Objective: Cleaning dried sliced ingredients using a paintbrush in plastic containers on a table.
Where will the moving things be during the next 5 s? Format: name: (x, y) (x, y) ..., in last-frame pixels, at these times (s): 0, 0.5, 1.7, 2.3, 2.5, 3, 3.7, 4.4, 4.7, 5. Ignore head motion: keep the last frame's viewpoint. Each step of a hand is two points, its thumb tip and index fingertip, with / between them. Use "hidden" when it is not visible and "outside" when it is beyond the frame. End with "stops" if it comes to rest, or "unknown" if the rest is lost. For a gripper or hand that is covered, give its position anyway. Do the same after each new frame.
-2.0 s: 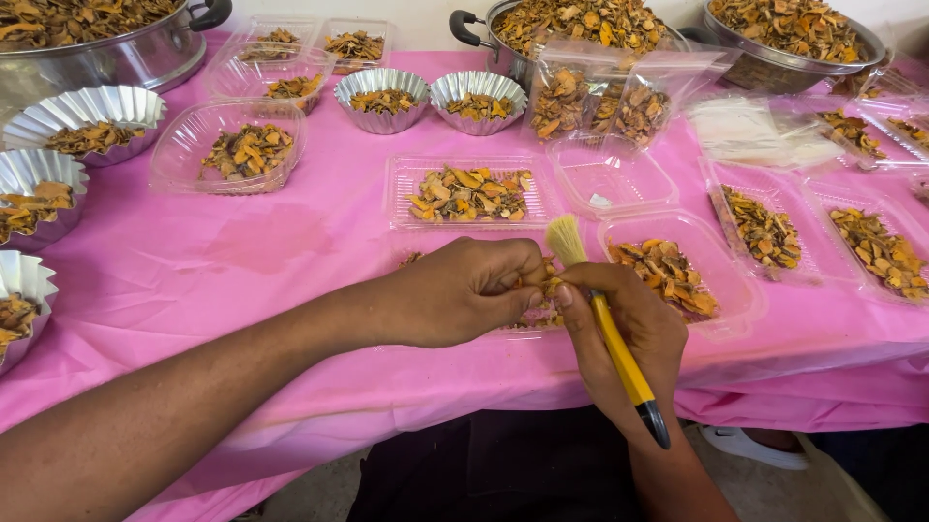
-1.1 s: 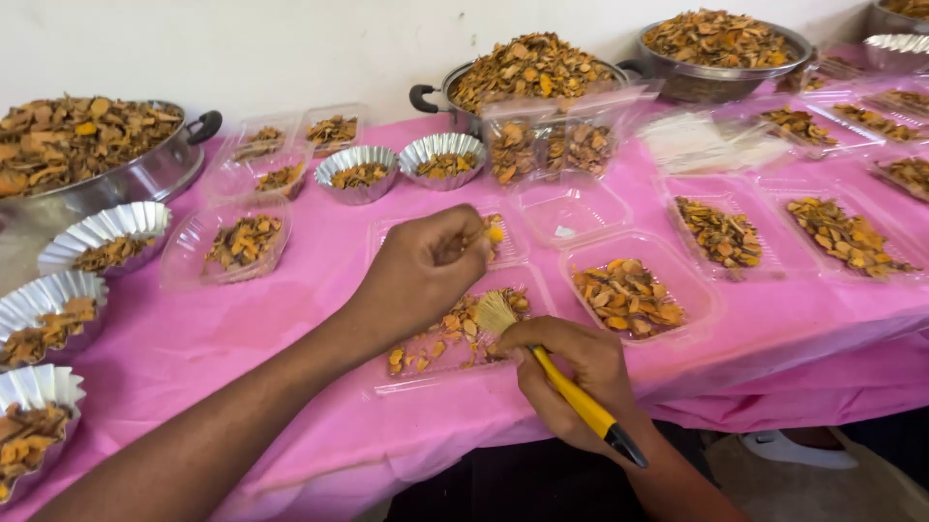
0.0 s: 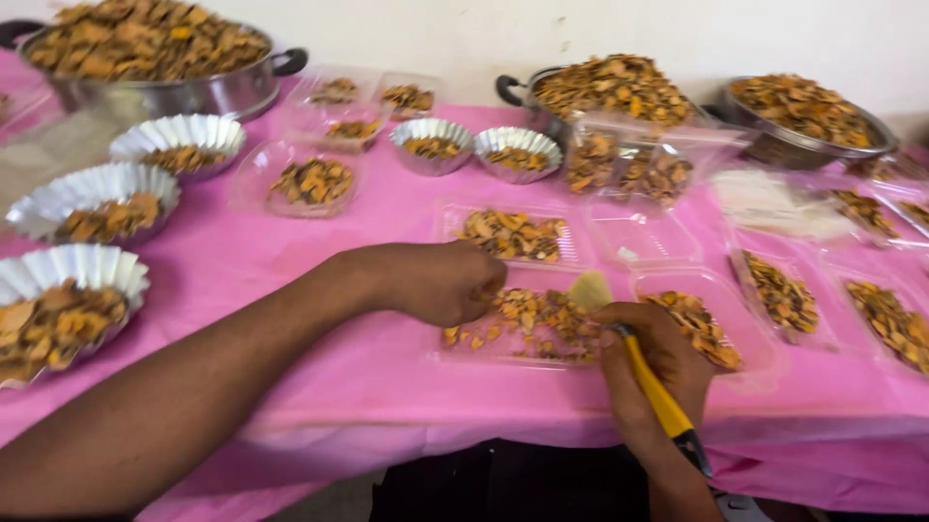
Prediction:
yellow-handled paintbrush: (644, 376) (666, 381) (648, 373) (653, 386) (628, 380) (615, 388) (654, 362) (677, 384) (647, 380) (644, 380)
dried orange-brown slice: hidden hidden (560, 282) (561, 288) (559, 291) (658, 264) hidden hidden hidden hidden
dried orange-brown slice: hidden hidden hidden hidden hidden hidden (601, 316) (592, 297) (585, 280) (585, 284)
left hand: (489, 305)/(469, 301) (541, 305)/(542, 261) (552, 285)/(537, 296) (553, 293)/(541, 302) (556, 297)/(541, 303) (646, 261)/(640, 276) (598, 306)/(588, 333) (578, 310)/(571, 317) (565, 299)/(555, 304) (563, 305)/(559, 306)
right hand: (608, 331)/(599, 319) (629, 331)/(625, 316) (617, 334)/(632, 302) (614, 349)/(623, 320) (595, 350)/(597, 318) (587, 360)/(576, 327) (603, 320)/(608, 312) (652, 341)/(671, 310) (618, 346)/(620, 316) (613, 346)/(622, 317)

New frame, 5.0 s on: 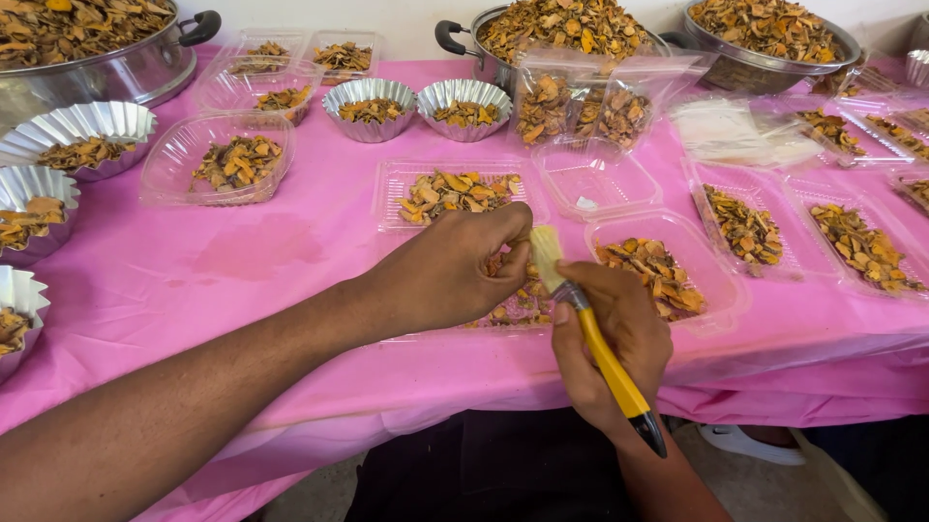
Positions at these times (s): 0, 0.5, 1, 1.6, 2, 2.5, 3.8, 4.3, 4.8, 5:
dried orange-brown slice: (530, 244) (627, 201) hidden hidden hidden hidden hidden hidden hidden hidden
left hand: (509, 269)/(502, 270) (632, 206)/(600, 222) (566, 200)/(581, 193) (463, 295)/(471, 289) (475, 298)/(477, 292) (487, 293)/(490, 295) (508, 306)/(516, 304) (511, 293)/(513, 301) (512, 303)/(510, 311) (510, 303)/(502, 312)
right hand: (563, 307)/(571, 275) (558, 310)/(546, 294) (561, 309)/(547, 297) (564, 296)/(559, 269) (565, 298)/(554, 273) (544, 295)/(536, 277) (531, 298)/(526, 289) (530, 298)/(535, 282) (526, 299)/(529, 293) (532, 292)/(527, 294)

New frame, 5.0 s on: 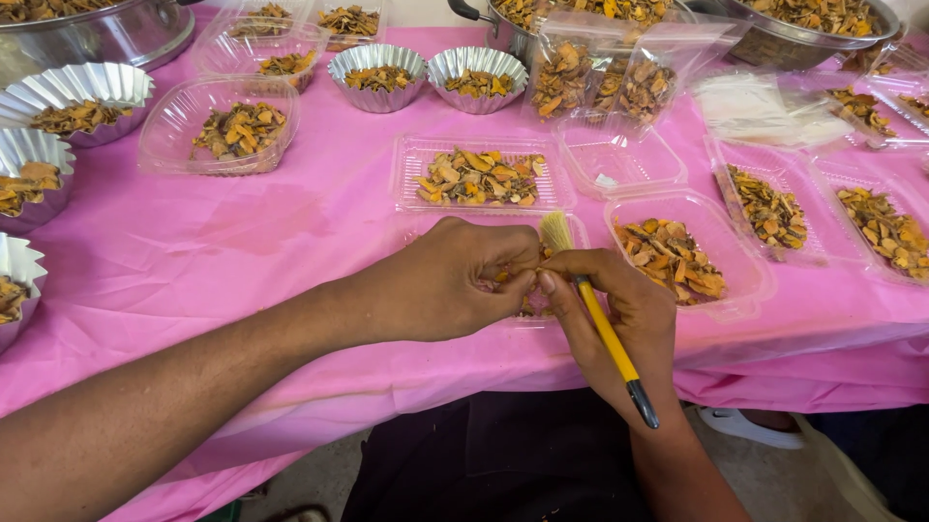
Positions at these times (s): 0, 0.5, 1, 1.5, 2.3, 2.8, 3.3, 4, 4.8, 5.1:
yellow-handled paintbrush: (599, 319) (597, 348) (616, 329) (615, 311) (605, 320) (608, 321) (616, 346) (602, 346) (618, 326) (618, 330)
dried orange-brown slice: (537, 268) (518, 247) (522, 248) (525, 251) (535, 263) (548, 263) (524, 253) (686, 192) hidden hidden
left hand: (525, 281)/(517, 290) (520, 251)/(493, 264) (521, 256)/(492, 266) (523, 263)/(494, 273) (518, 279)/(512, 289) (538, 265)/(544, 295) (518, 244)/(522, 262) (680, 192)/(657, 212) (443, 259)/(443, 258) (455, 248)/(446, 247)
right hand: (549, 270)/(544, 272) (561, 306)/(553, 286) (577, 277)/(570, 260) (571, 267)/(558, 249) (538, 283)/(540, 264) (554, 276)/(552, 267) (559, 309)/(567, 281) (555, 304)/(542, 288) (572, 284)/(570, 263) (571, 285)/(566, 268)

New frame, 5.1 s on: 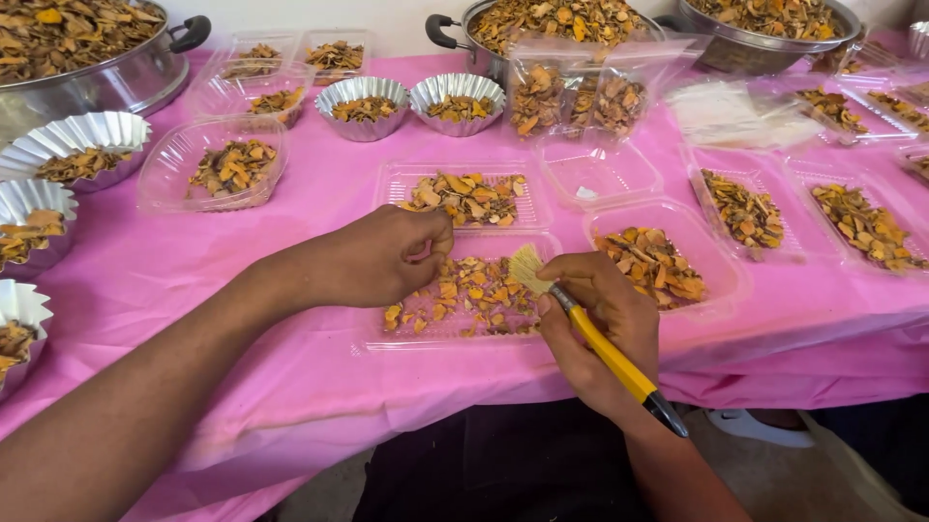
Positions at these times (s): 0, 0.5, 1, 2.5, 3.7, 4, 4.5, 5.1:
yellow-handled paintbrush: (595, 336) (594, 338) (591, 338) (592, 322) (586, 311) (581, 317) (602, 320) (578, 343)
dried orange-brown slice: hidden hidden hidden (501, 245) (526, 279) (519, 274) (513, 253) (510, 222)
left hand: (439, 266)/(431, 265) (430, 289)/(431, 288) (433, 282)/(430, 285) (500, 250)/(487, 264) (517, 270)/(506, 286) (513, 266)/(496, 286) (508, 267)/(499, 270) (507, 239)/(499, 250)
right hand: (549, 295)/(542, 280) (546, 295)/(538, 281) (545, 298)/(538, 284) (552, 293)/(574, 272) (529, 276)/(530, 267) (522, 283)/(526, 263) (544, 274)/(544, 250) (522, 308)/(518, 292)

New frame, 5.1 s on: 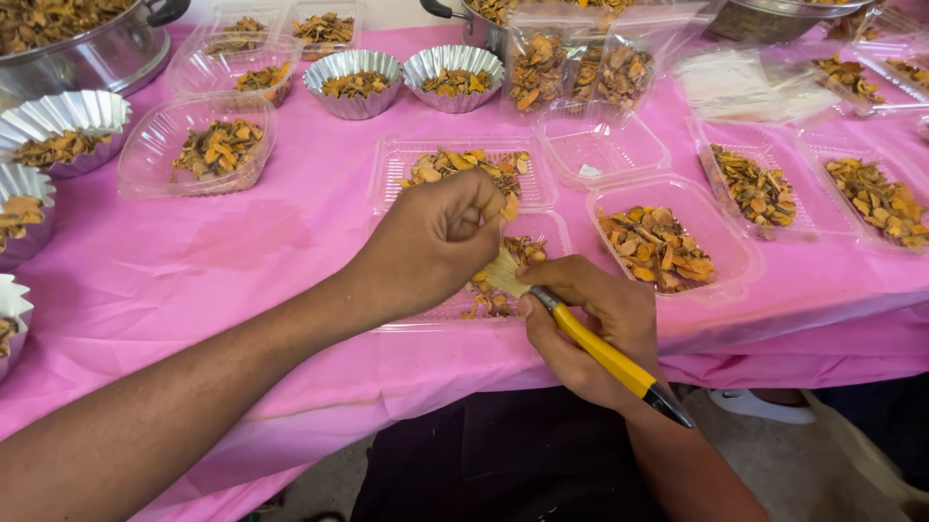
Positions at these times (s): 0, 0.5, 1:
yellow-handled paintbrush: (581, 335) (614, 319) (619, 316)
left hand: (505, 227)/(497, 239) (694, 161)/(670, 168) (479, 231)/(456, 245)
right hand: (521, 299)/(517, 283) (563, 273)/(564, 254) (566, 262)/(576, 250)

